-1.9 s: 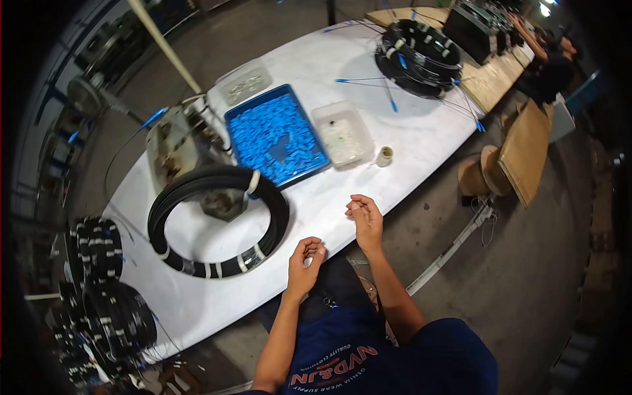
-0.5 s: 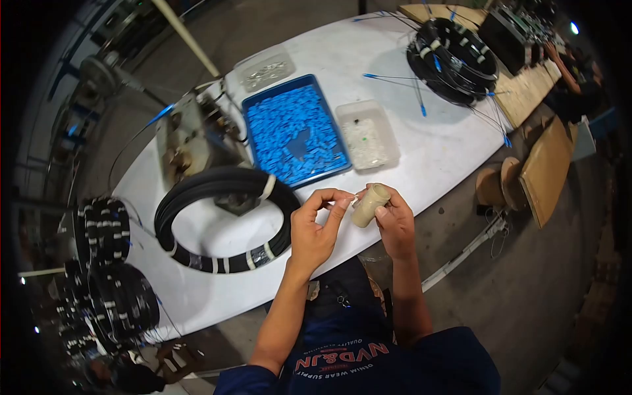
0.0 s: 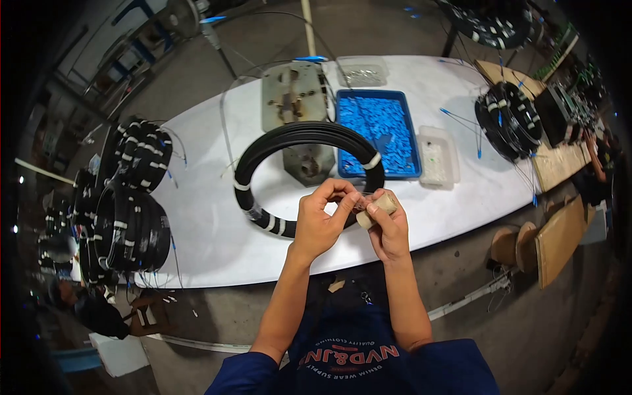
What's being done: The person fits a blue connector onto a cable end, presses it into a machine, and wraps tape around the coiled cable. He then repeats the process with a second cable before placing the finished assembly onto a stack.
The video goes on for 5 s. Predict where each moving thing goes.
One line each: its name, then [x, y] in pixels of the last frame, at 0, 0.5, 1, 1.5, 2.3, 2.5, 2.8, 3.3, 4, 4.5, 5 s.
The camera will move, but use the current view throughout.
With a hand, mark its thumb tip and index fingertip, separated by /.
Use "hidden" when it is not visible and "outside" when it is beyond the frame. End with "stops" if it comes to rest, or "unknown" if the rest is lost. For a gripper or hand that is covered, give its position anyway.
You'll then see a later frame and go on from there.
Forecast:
coil of black cable with blue connectors: [309, 180] [311, 180] [310, 184] [313, 198] [316, 214] [316, 214] [316, 213] [314, 199] [307, 194] [311, 198] [306, 199]
roll of clear tape on a cardboard core: [377, 210] [312, 170] [307, 182] [306, 180] [303, 177] [308, 177] [304, 179] [311, 205] [306, 198] [290, 205] [288, 143]
left hand: [355, 195]/[353, 192] [283, 135]/[267, 120] [276, 143]/[266, 148] [278, 179]/[269, 169] [293, 224]/[300, 180] [295, 224]/[304, 188] [292, 217]/[292, 165] [285, 184]/[291, 159] [276, 166]/[287, 147] [275, 178]/[289, 162] [293, 206]/[255, 152]
right hand: [369, 206]/[373, 195] [310, 157]/[311, 155] [303, 166]/[305, 162] [300, 169]/[299, 163] [302, 159]/[302, 165] [306, 157]/[303, 163] [307, 162]/[303, 167] [311, 193]/[311, 180] [305, 206]/[311, 181] [297, 222]/[293, 188] [289, 157]/[297, 126]

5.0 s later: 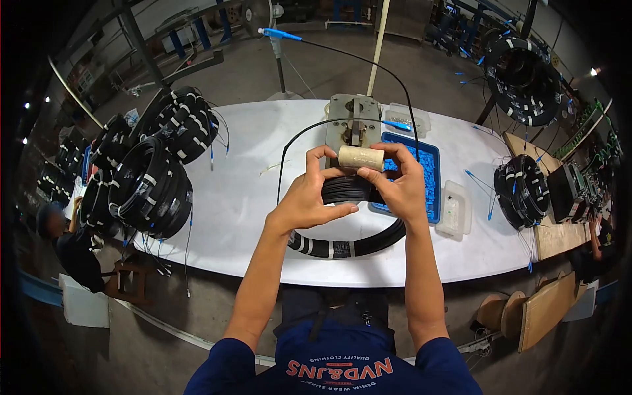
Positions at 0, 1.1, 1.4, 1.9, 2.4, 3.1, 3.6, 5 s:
roll of clear tape on a cardboard core: [361, 159] [353, 163] [351, 162] [355, 168] [355, 171] [348, 177] [339, 228] [346, 228]
left hand: [351, 209]/[332, 157] [355, 202]/[342, 149] [353, 201]/[349, 150] [349, 204]/[352, 157] [344, 208]/[352, 159] [337, 211]/[348, 177] [341, 201]/[344, 174] [339, 201]/[334, 180]
right hand: [362, 170]/[374, 148] [350, 169]/[358, 160] [348, 169]/[354, 158] [363, 155]/[367, 149] [374, 174]/[347, 173] [355, 178]/[333, 174] [353, 222]/[332, 211] [341, 224]/[340, 214]

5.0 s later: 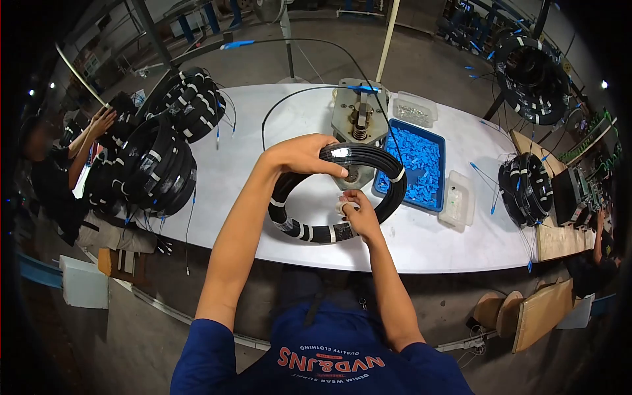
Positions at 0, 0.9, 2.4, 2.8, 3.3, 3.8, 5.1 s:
coil of black cable with blue connectors: [338, 193] [338, 196] [340, 200] [338, 197] [322, 198] [318, 201] [331, 205]
roll of clear tape on a cardboard core: [349, 208] [338, 205] [336, 203] [332, 205] stops
left hand: [342, 178]/[339, 158] [351, 166]/[351, 159] [342, 190]/[350, 159] [338, 186]/[344, 158] [309, 185]/[312, 171] [292, 194]/[295, 169] [282, 211]/[273, 168]
right hand: [343, 205]/[344, 195] [334, 204]/[341, 190] [333, 203]/[340, 192] [339, 209]/[348, 197] [381, 217]/[402, 183] [367, 215]/[376, 192] [379, 193]/[379, 175]

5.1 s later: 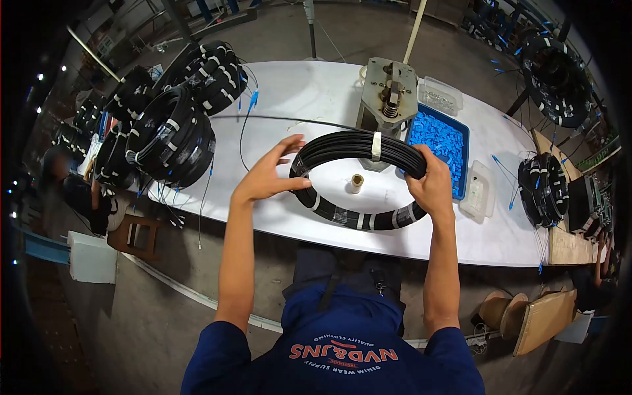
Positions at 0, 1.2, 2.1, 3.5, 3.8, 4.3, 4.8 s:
coil of black cable with blue connectors: [359, 180] [356, 175] [362, 177] [382, 183] stops
roll of clear tape on a cardboard core: [355, 183] [355, 183] [355, 183] [379, 183] [376, 189] [377, 195] [379, 179]
left hand: [309, 182]/[301, 138] [344, 154]/[340, 138] [369, 153]/[378, 136] [382, 173]/[392, 144] [380, 171]/[389, 144] [382, 173]/[388, 140] [410, 154]/[400, 128]
right hand: [409, 172]/[411, 153] [381, 157]/[383, 124] [359, 196]/[368, 179] [384, 189]/[386, 168] [377, 191]/[381, 168] [379, 193]/[382, 177] [391, 171]/[387, 165]

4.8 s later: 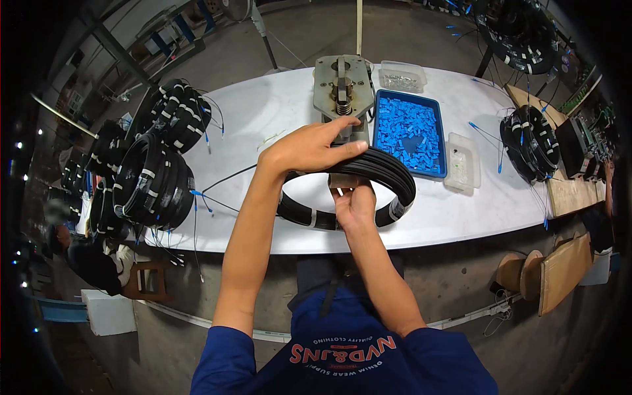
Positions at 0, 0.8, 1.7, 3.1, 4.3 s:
coil of black cable with blue connectors: [344, 189] [336, 186] [334, 186] stops
roll of clear tape on a cardboard core: [347, 181] [339, 193] [335, 199] [349, 116] [338, 138]
left hand: [363, 151]/[352, 125] [359, 153]/[336, 162] [352, 154]/[344, 138] [340, 166]/[327, 124] [337, 165]/[325, 113]
right hand: [358, 170]/[352, 164] [357, 179]/[349, 165] [339, 206]/[345, 187] [352, 133]/[356, 109] [337, 141]/[345, 143]

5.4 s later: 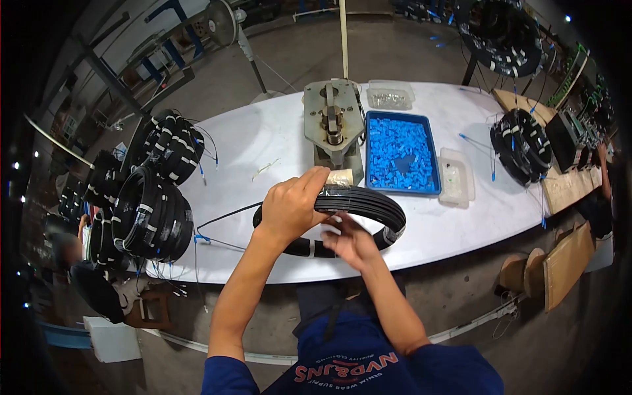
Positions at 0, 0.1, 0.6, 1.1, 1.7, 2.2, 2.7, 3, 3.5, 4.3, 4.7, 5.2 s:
coil of black cable with blue connectors: [330, 220] [331, 223] [331, 219] [326, 216] [322, 217] [325, 218] [327, 219] [325, 221] [323, 224] [321, 230] [325, 230] [327, 231]
roll of clear tape on a cardboard core: [337, 178] [338, 180] [338, 184] [332, 211] [331, 216] [340, 216] [340, 217] [338, 224] [336, 230] [346, 217] [345, 184] [340, 169]
left hand: [330, 205]/[325, 172] [329, 208]/[325, 173] [329, 203]/[327, 175] [323, 195]/[319, 175] [325, 196]/[316, 176] [329, 202]/[324, 174] [336, 201]/[333, 172] [334, 201]/[331, 172] [333, 203]/[330, 174] [325, 213]/[334, 181] [323, 215]/[332, 190] [353, 214]/[335, 195]
right hand: [349, 217]/[335, 217] [355, 197]/[333, 197] [354, 185]/[330, 181] [352, 205]/[335, 196] [353, 207]/[336, 197] [356, 208]/[331, 204] [355, 211]/[337, 202] [364, 211]/[339, 209] [333, 245]/[336, 221] [345, 235]/[345, 205] [339, 202]/[346, 169] [338, 188]/[343, 154]

